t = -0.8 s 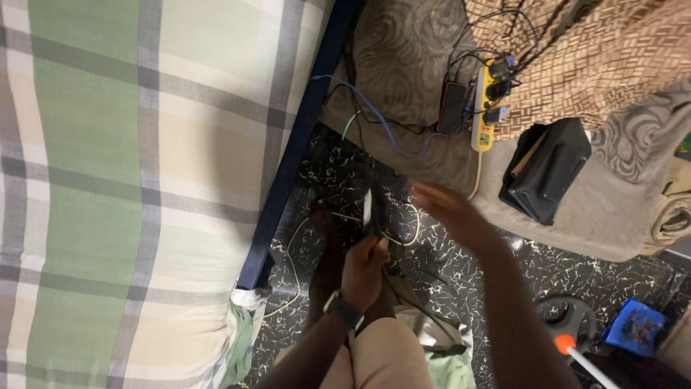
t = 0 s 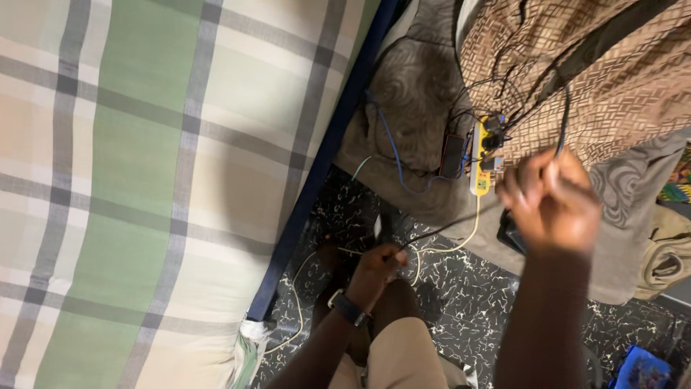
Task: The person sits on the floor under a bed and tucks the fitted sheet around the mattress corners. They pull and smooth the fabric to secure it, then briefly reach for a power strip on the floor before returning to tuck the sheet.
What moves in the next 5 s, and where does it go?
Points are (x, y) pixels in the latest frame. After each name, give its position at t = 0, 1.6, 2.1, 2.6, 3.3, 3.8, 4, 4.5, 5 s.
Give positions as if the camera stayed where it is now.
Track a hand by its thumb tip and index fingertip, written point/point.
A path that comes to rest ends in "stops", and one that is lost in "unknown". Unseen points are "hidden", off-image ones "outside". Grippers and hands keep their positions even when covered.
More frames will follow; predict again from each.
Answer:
black power adapter with cable: (388, 229) (446, 135) (569, 128) (532, 120) (531, 105) (421, 143) (421, 143) hidden hidden
green and cream plaid fitted sheet: (157, 184) (157, 184) (157, 184) (157, 184) (157, 184) (157, 184) (157, 184) (157, 184) (202, 284)
left hand: (403, 255)/(404, 267) (473, 160)/(472, 147) (568, 157)/(588, 138) (566, 167)/(577, 146) (368, 221)/(366, 207) (308, 282)/(303, 275) (284, 310)/(279, 304) (279, 314)/(271, 313) (274, 308)/(257, 315)
right hand: (557, 181)/(542, 182) (629, 229)/(632, 236) outside (624, 148)/(627, 147) (538, 128)/(544, 108) (357, 201)/(345, 188) (297, 236)/(288, 230) (185, 175)/(156, 152) unknown

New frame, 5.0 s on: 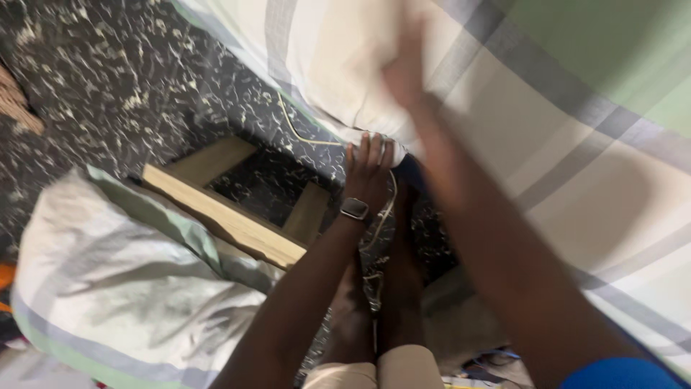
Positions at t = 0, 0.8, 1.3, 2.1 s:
green and cream plaid fitted sheet: (507, 119) (550, 123) (550, 120) (545, 117)

